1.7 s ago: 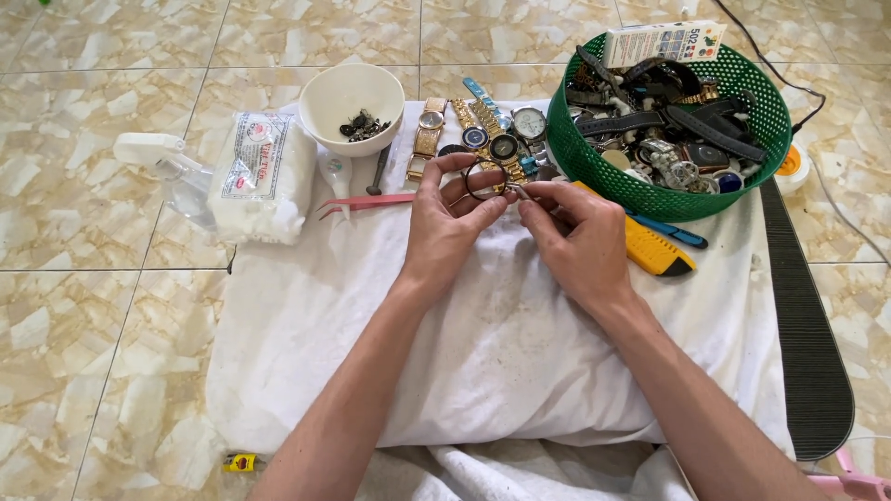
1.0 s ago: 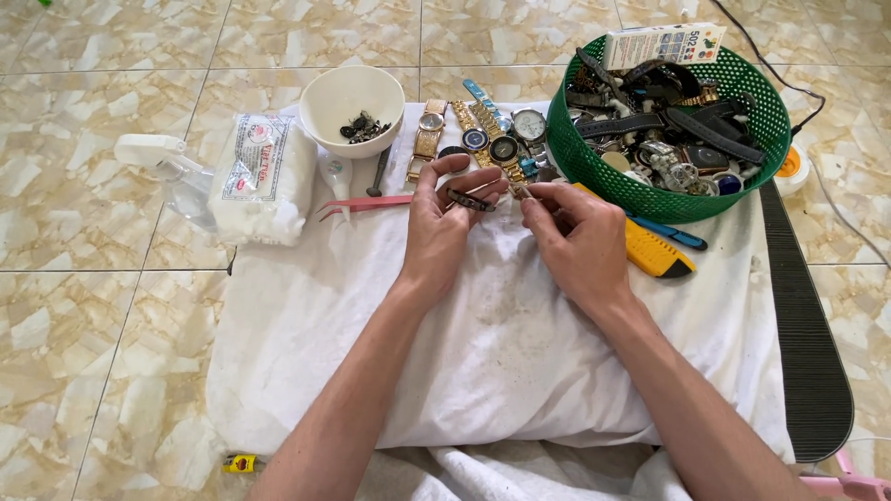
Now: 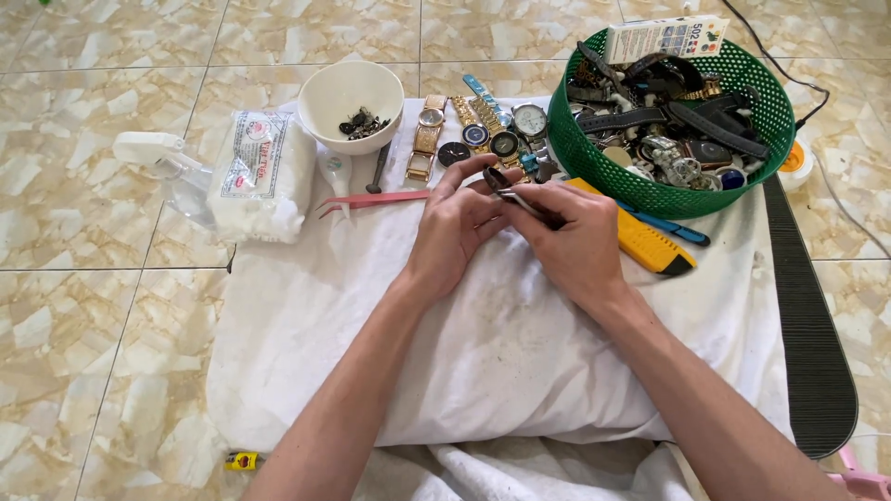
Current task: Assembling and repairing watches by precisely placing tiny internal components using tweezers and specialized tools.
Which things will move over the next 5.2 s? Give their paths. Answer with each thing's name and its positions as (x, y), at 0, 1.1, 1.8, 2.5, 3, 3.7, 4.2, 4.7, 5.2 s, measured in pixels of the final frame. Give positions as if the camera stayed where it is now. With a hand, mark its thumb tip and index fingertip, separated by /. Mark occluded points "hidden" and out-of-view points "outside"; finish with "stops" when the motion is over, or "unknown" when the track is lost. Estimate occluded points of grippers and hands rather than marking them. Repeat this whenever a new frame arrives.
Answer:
black watch case ring: (498, 185) (487, 173) (487, 177) (501, 184) (504, 187) (503, 187) (506, 190) (471, 166) (420, 162)
silver metal tweezers: (530, 207) (542, 196) (548, 187) (582, 179) (582, 179) (580, 181) (584, 178) (591, 176) (582, 173)
left hand: (487, 203)/(491, 155) (461, 153)/(495, 164) (456, 156)/(496, 162) (480, 157)/(501, 165) (488, 167)/(501, 163) (493, 173)/(499, 159) (501, 177)/(506, 163) (485, 162)/(472, 144) (439, 169)/(405, 141)
right hand: (505, 211)/(506, 194) (532, 188)/(521, 161) (544, 202)/(554, 150) (550, 168)/(539, 167) (549, 167)/(535, 167) (544, 170)/(533, 173) (552, 171)/(539, 185) (564, 164)/(549, 174) (554, 167)/(542, 180)

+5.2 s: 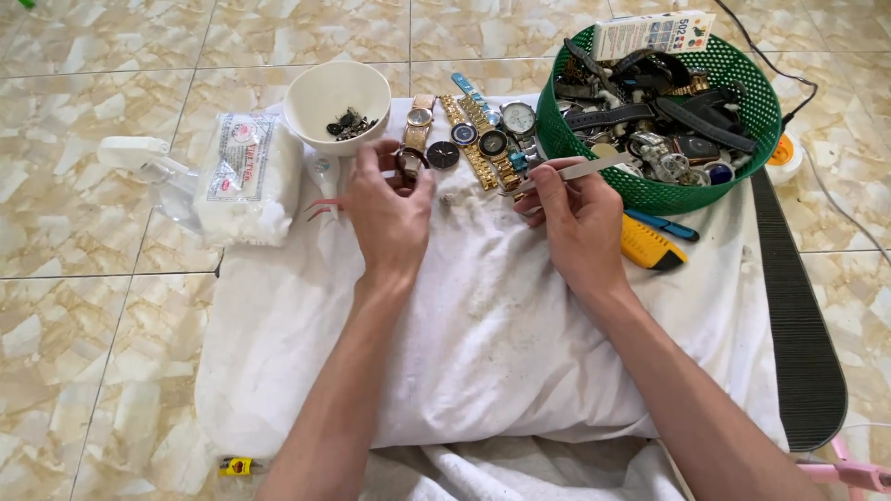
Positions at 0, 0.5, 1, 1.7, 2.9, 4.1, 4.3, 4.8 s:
silver metal tweezers: (571, 173) (567, 174) (559, 182) hidden (590, 189) (587, 189) (589, 191) (577, 187)
left hand: (429, 170)/(394, 144) (430, 179)/(398, 147) (431, 184)/(390, 144) (611, 137)/(615, 122) (556, 131)/(574, 129) (561, 134)/(577, 117) (573, 139)/(584, 112) (570, 106)/(569, 88)
right hand: (542, 167)/(531, 179) (537, 170)/(529, 179) (524, 179)/(515, 173) (542, 192)/(531, 186) (557, 197)/(551, 229) (557, 191)/(542, 230) (557, 187)/(536, 222) (554, 179)/(534, 177)

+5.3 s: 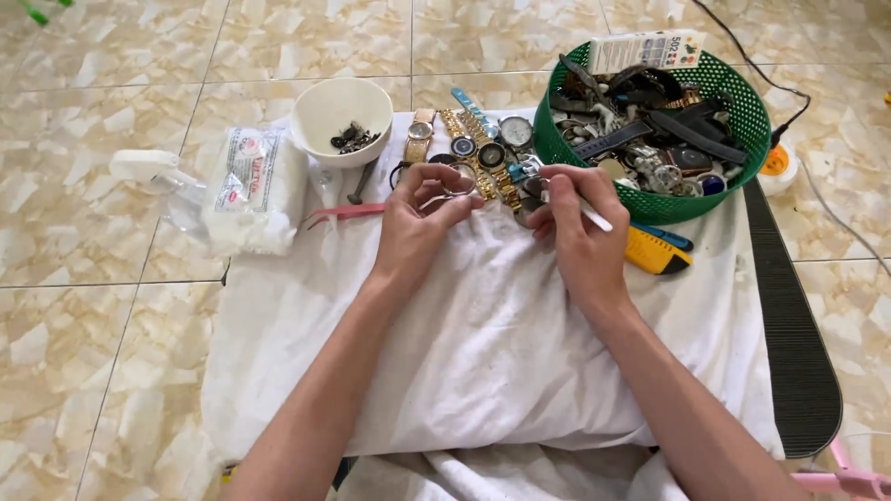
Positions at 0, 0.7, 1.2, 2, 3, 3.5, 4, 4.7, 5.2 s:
silver metal tweezers: (576, 203) (551, 207) (561, 203) (562, 206) (565, 209) (566, 211) (425, 209) (325, 231) (349, 231)
silver watch case: (458, 180) (465, 188) (470, 207) (474, 230) stops
left hand: (468, 202)/(457, 176) (484, 207)/(456, 171) (493, 226)/(467, 191) (455, 214)/(456, 206) (620, 145)/(632, 141) (541, 164)/(547, 145) (257, 239)/(341, 206) (264, 244)/(304, 201) (298, 237)/(310, 202)
right hand: (561, 177)/(540, 172) (525, 203)/(534, 191) (533, 193)/(540, 192) (535, 194)/(539, 191) (549, 213)/(544, 208) (533, 202)/(539, 196) (391, 211)/(407, 193) (294, 237)/(301, 229) (322, 236)/(329, 234)

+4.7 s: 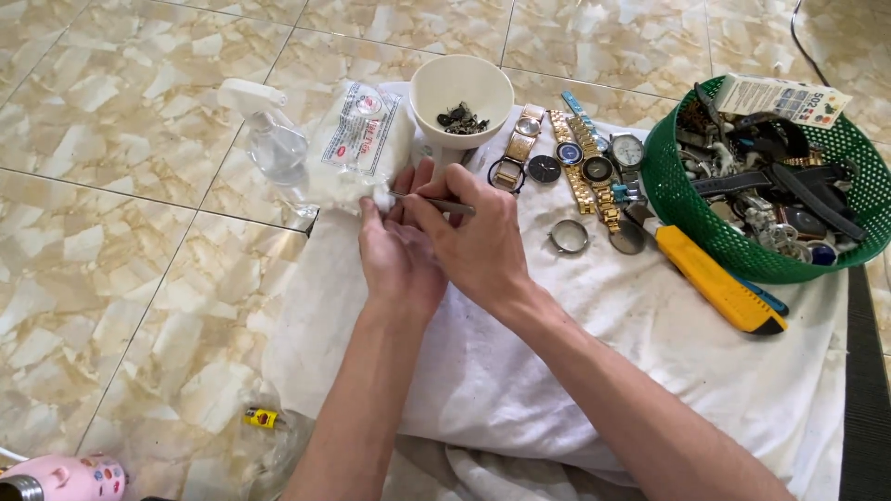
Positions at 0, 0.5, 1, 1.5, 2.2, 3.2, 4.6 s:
silver metal tweezers: (440, 205) (469, 212) (479, 191) (451, 191) (482, 211) (618, 237) (605, 252)
small cotton tuft: hidden hidden hidden hidden (406, 220) (532, 219) hidden
left hand: (358, 201)/(406, 167) (380, 201)/(403, 170) (372, 191)/(398, 165) (367, 189)/(400, 166) (366, 185)/(406, 166) (548, 230)/(540, 214) (488, 203)/(496, 222)
right hand: (408, 204)/(417, 197) (440, 209)/(447, 210) (443, 187)/(453, 186) (418, 189)/(426, 187) (447, 205)/(456, 212) (612, 220)/(622, 238) (601, 227)/(575, 235)

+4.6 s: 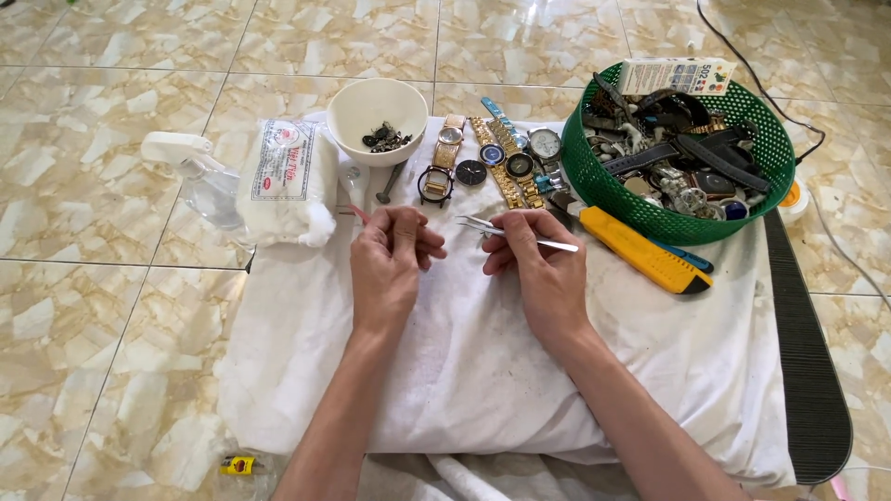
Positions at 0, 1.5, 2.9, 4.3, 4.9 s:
silver metal tweezers: (522, 235) (502, 199) (369, 159) (257, 141) (258, 135)
small cotton tuft: hidden (413, 198) (296, 180) (213, 162) (213, 159)
left hand: (408, 207)/(421, 224) (403, 201)/(406, 180) (243, 219)/(231, 212) (242, 187)/(153, 151) (241, 184)/(161, 146)
right hand: (513, 213)/(495, 224) (481, 196)/(474, 188) (350, 157)/(349, 151) (236, 143)/(237, 135) (237, 137)/(236, 132)

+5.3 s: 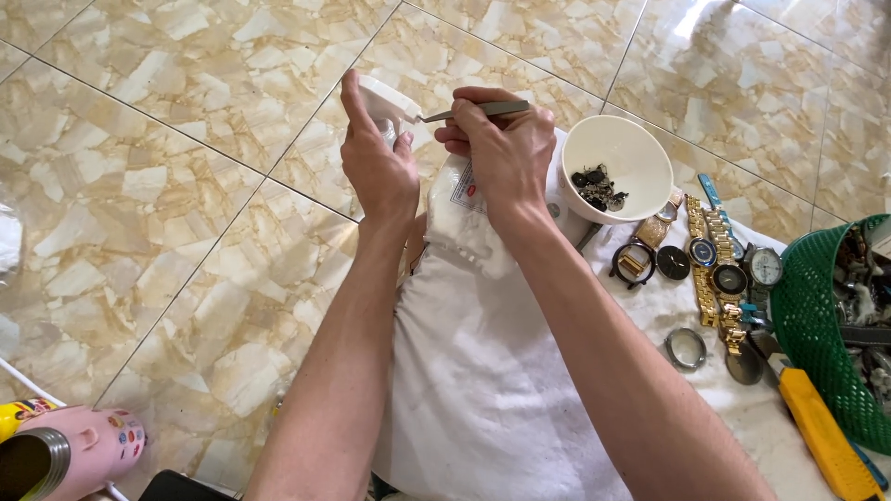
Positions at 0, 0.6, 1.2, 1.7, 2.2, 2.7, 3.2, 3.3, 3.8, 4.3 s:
silver metal tweezers: (479, 110) (479, 111) (577, 115) outside (837, 378) (804, 364) (805, 358) (806, 361) (777, 355) (765, 366)
silver watch case: (685, 348) (685, 348) (685, 348) (685, 348) (729, 321) (709, 327) stops
small cotton tuft: (419, 118) (419, 119) (494, 108) (805, 287) (757, 328) (731, 324) (728, 319) (729, 321) (720, 316) (720, 326)
left hand: (402, 139)/(352, 71) (397, 140)/(349, 73) (414, 138)/(390, 94) (739, 323)/(768, 252) (712, 340)/(707, 269) (694, 342)/(682, 299) stops
right hand: (456, 104)/(454, 95) (459, 105)/(454, 98) (559, 106)/(553, 89) (889, 335)/(886, 316) (810, 364)/(821, 353) (775, 342)/(791, 352) (786, 338)/(797, 344) (784, 339)/(795, 347) (751, 342)/(764, 341) (743, 345)/(755, 347)

